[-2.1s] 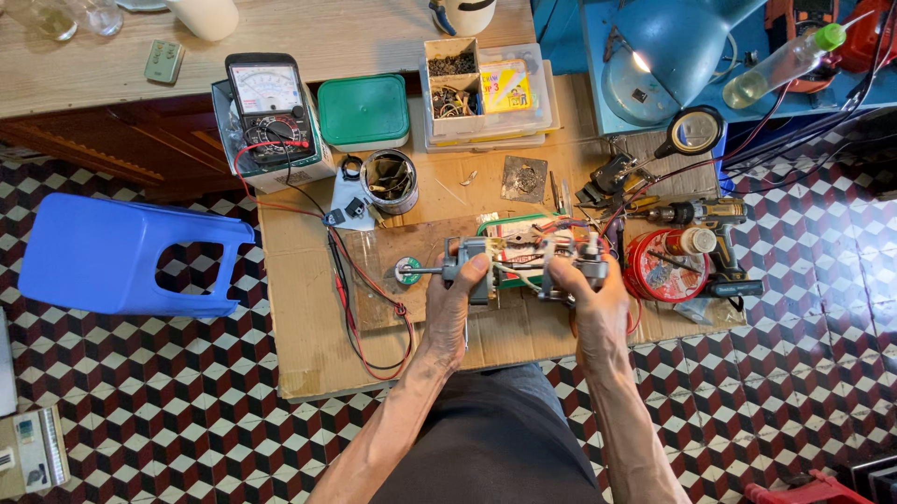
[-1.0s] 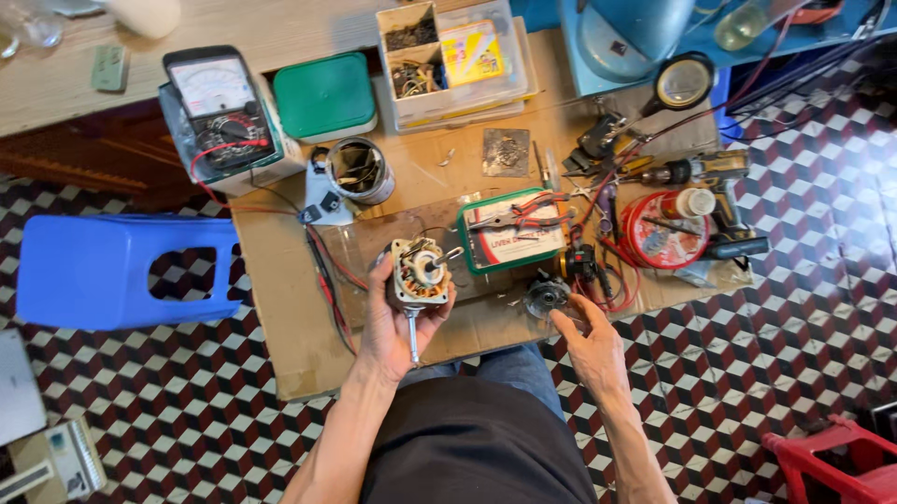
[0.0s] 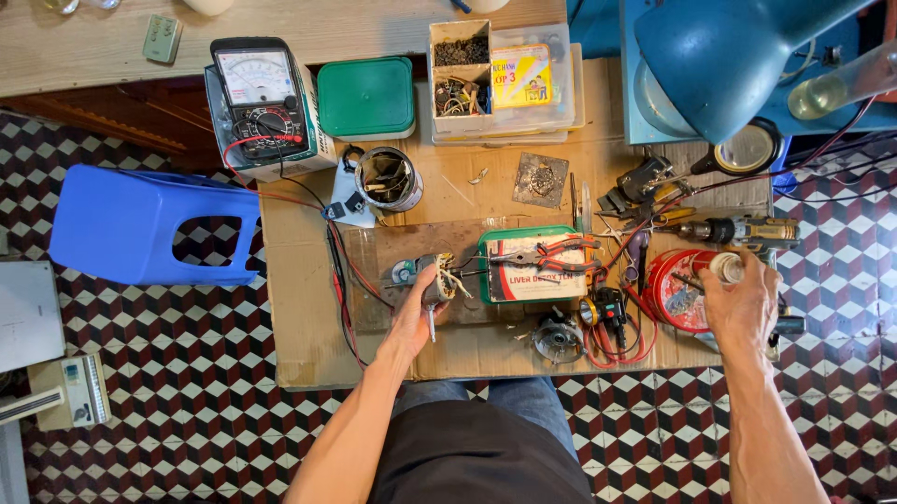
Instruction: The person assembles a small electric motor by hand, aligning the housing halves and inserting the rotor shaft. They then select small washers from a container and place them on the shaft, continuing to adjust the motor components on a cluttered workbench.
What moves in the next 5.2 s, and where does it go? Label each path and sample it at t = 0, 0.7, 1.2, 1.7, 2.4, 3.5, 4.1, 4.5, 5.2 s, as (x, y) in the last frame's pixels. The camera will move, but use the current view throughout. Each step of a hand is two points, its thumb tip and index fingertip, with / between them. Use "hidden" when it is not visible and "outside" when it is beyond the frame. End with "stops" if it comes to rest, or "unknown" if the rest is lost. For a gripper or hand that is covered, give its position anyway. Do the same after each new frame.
electric motor body with shaft: (436, 280) (408, 272) (419, 273) stops
small white bottle with red label: (719, 270) (688, 278) (496, 328) (485, 339) (576, 296) (662, 219) (669, 200) (653, 202) (613, 212)
white bottle cap: (729, 267) (717, 295) (528, 339) (521, 337) (598, 270) (714, 285) (698, 288) stops
bunch of small washers: hidden hidden hidden hidden hidden hidden hidden (579, 207) (554, 205)
left hand: (428, 273)/(433, 270) (416, 269)/(401, 268) (435, 273)/(393, 277) (473, 370)/(451, 302) (572, 325)/(587, 260) (625, 263)/(629, 212) (575, 173)/(628, 184) (560, 157)/(610, 153) (533, 159)/(579, 142)
right hand: (703, 274)/(744, 256) (691, 304)/(718, 286) (518, 345)/(536, 308) (511, 332)/(530, 307) (611, 254)/(598, 254) (714, 275)/(711, 284) (632, 222)/(660, 199) (630, 232)/(660, 205) (588, 254)/(623, 198)

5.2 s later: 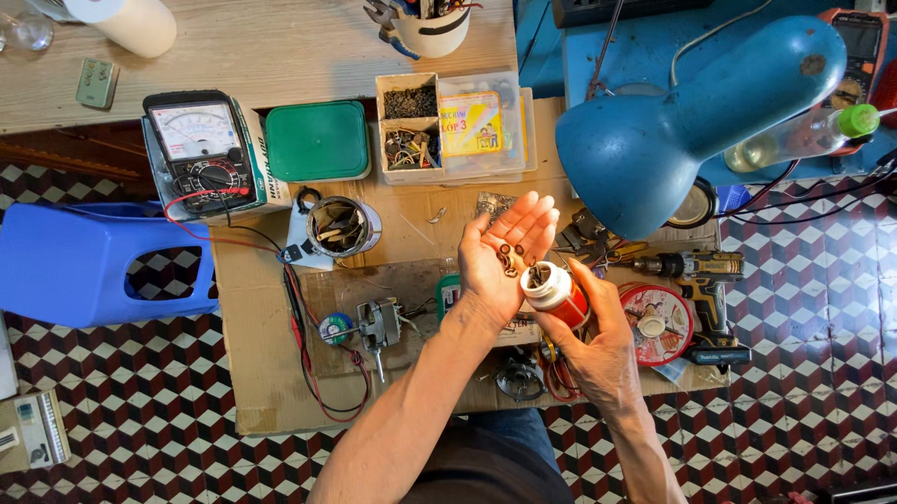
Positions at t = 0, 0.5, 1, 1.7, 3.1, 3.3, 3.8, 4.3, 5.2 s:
small white bottle with red label: (556, 294) (530, 302) (523, 327) (676, 355) (673, 362) stops
bunch of small washers: (509, 259) (493, 262) (493, 279) (535, 323) (541, 295) (543, 294) (540, 288) (542, 288) (546, 294)
left hand: (487, 212)/(533, 196) (478, 207)/(534, 212) (471, 215)/(543, 241) (515, 258)/(571, 252) (485, 228)/(567, 202) (490, 227)/(572, 206) (486, 233)/(563, 215) (494, 231)/(569, 216) (497, 234)/(580, 222)
right hand: (539, 319)/(573, 262) (511, 326)/(533, 272) (496, 333)/(526, 288) (657, 353)/(695, 347) (548, 298)/(549, 279) (553, 292)/(556, 281) (575, 279)/(567, 279) (574, 284)/(568, 283) (567, 272)/(575, 265)

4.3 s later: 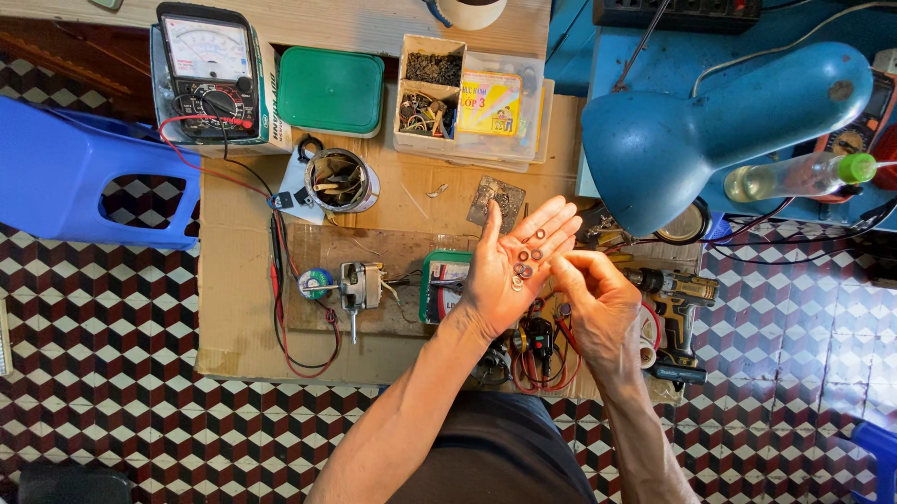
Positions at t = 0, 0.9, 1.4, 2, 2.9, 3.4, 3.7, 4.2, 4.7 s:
single small metal washer: hidden hidden hidden hidden hidden hidden hidden (530, 277) (563, 259)
left hand: (489, 199)/(564, 198) (492, 202)/(574, 205) (489, 201)/(570, 204) (492, 202)/(576, 206) (493, 203)/(573, 205) (494, 203)/(575, 206) (496, 204)/(575, 208) (491, 203)/(571, 208) (536, 232)/(558, 236)
right hand: (558, 262)/(552, 261) (554, 250)/(563, 244) (556, 271)/(561, 255) (546, 272)/(545, 263) (528, 297)/(530, 279) (533, 290)/(535, 278) (528, 293)/(531, 279) (534, 285)/(535, 279) (576, 260)/(562, 256)

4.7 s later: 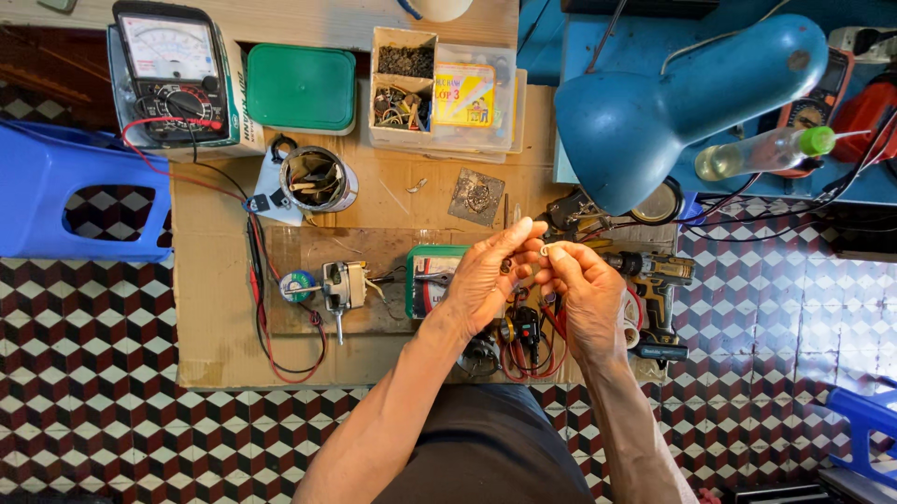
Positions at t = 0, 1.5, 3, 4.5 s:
small white bottle with red label: (628, 333) (628, 333) (532, 317) (426, 307)
bunch of small washers: (509, 265) (512, 260) (485, 277) hidden
single small metal washer: (545, 251) (545, 225) hidden hidden
left hand: (518, 225)/(539, 229) (525, 229)/(536, 226) (483, 214)/(484, 206) (392, 257)/(397, 244)
right hand: (558, 251)/(545, 248) (563, 236)/(557, 232) (504, 327)/(526, 262) (402, 326)/(425, 261)

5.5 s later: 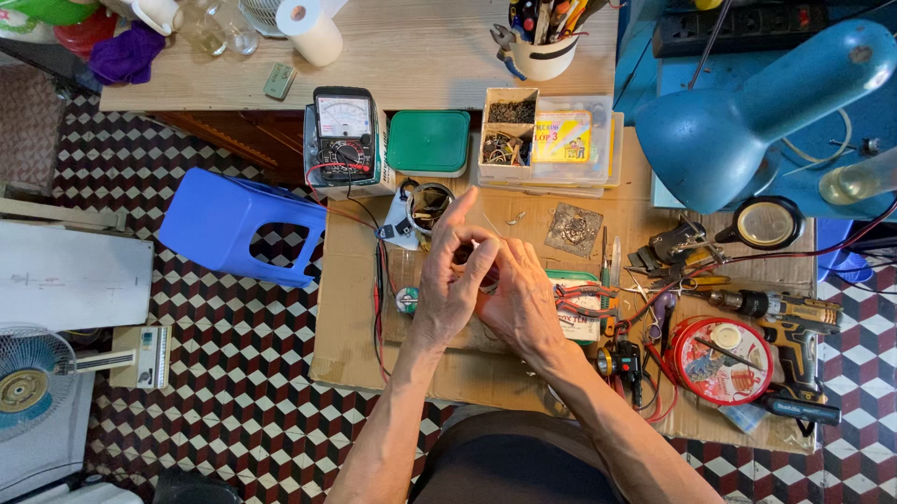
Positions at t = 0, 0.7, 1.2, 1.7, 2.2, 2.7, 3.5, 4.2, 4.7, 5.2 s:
small white bottle with red label: (474, 262) (523, 221) (528, 245) stops
white bottle cap: (726, 336) (726, 336) (726, 336) (726, 336) (726, 336) (726, 336) hidden hidden (755, 353) (648, 280)
left hand: (489, 246)/(490, 236) (437, 277)/(445, 277) (459, 292)/(467, 294) (455, 301)/(463, 304) (467, 306)/(474, 309) (495, 320)/(500, 318) (482, 323)/(488, 323) (485, 321)/(492, 320) (538, 325)/(541, 323) (489, 332)/(495, 331)
right hand: (467, 278)/(477, 238) (528, 240)/(526, 209) (549, 262)/(538, 229) (552, 230)/(556, 224) (545, 250)/(544, 246) (539, 251)/(539, 250) (541, 254)/(544, 248) (580, 242)/(572, 235) (747, 351)/(781, 348) (650, 284)/(650, 276)

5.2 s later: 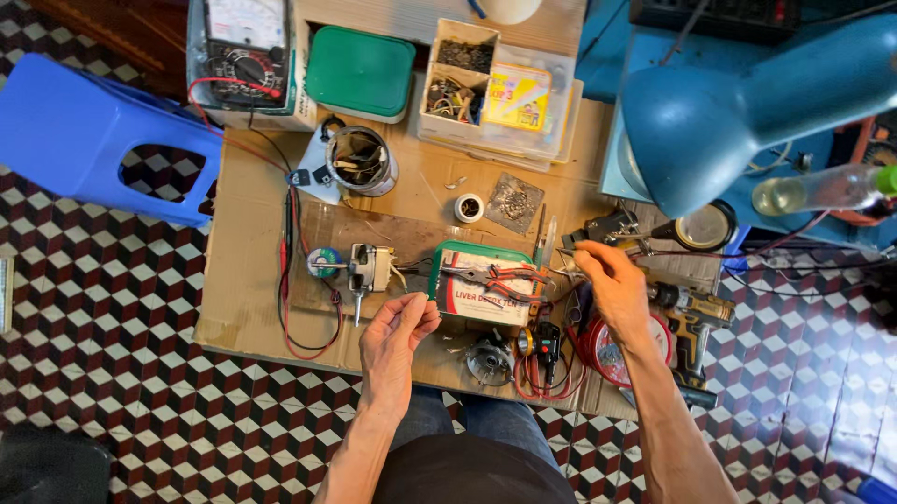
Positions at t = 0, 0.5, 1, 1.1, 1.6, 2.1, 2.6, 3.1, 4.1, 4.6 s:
electric motor body with shaft: (370, 267) (370, 267) (370, 267) (370, 267) (370, 267) (370, 267) (370, 267) (379, 261) (357, 294) (344, 299)
white bottle cap: (582, 256) (461, 193) (464, 190) (463, 191) (464, 191) (449, 201) stops
single small metal washer: hidden hidden hidden hidden hidden (410, 315) (401, 314) (462, 337) (434, 321) (473, 298)
left hand: (416, 303)/(423, 300) (379, 315)/(388, 311) (382, 314)/(391, 309) (381, 312)/(390, 308) (387, 305)/(399, 302) (398, 322)/(411, 316) (383, 326)/(396, 313) (404, 272)/(356, 258) (335, 279)/(377, 275) (331, 279)/(371, 285)
right hand: (583, 260)/(583, 250) (474, 209)/(475, 190) (476, 206)/(466, 181) (476, 205)/(466, 180) (477, 210)/(469, 185) (420, 318)/(414, 316) (411, 320)/(406, 319) (473, 338)/(470, 335) (444, 325)/(443, 320) (474, 302)/(476, 300)

